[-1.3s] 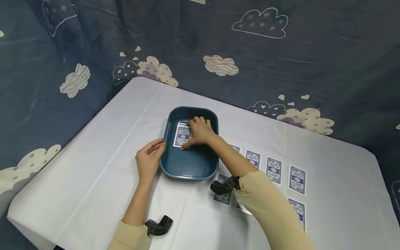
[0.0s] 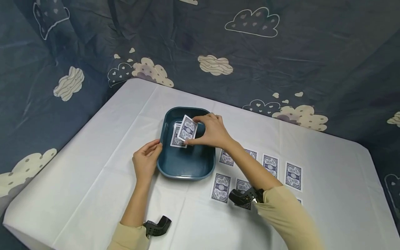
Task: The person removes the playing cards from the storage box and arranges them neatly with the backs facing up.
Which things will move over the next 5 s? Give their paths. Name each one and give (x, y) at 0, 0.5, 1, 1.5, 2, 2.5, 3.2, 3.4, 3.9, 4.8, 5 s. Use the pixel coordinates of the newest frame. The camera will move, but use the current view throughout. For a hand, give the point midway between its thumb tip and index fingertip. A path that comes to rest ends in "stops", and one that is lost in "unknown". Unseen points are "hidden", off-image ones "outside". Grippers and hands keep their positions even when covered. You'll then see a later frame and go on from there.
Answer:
blue-backed playing card: (188, 129) (261, 135) (320, 182) (320, 185) stops
blue-backed playing card: (177, 137) (177, 137) (177, 137) (177, 137) (177, 137) (177, 137) (178, 137) (178, 138) (178, 129) (304, 169) (317, 197)
right hand: (196, 131) (267, 138) (324, 183) (324, 187) (296, 160) (215, 131) (187, 137) (188, 138) (188, 130) (309, 172) (321, 198)

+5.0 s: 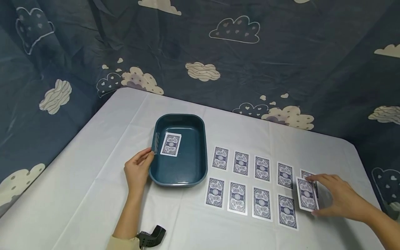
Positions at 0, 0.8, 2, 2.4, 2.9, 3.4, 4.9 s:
blue-backed playing card: (307, 194) (313, 218) stops
blue-backed playing card: (171, 144) (171, 144) (169, 144) (170, 145) (169, 140) (225, 133) (332, 191)
right hand: (312, 195) (315, 210) (175, 140) (175, 144) (175, 139) (231, 134) (317, 167)

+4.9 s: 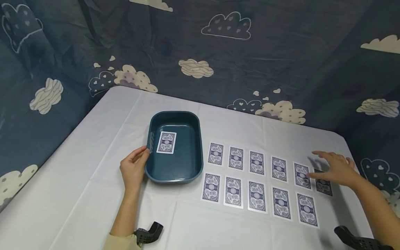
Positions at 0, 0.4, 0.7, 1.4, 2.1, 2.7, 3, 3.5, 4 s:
blue-backed playing card: (166, 142) (166, 142) (166, 142) (165, 144) (166, 151) (186, 135) (237, 131) (325, 195) hidden
right hand: (309, 160) (242, 131) (192, 135) (175, 145) (175, 150) (194, 135) (246, 134) (328, 195) unknown

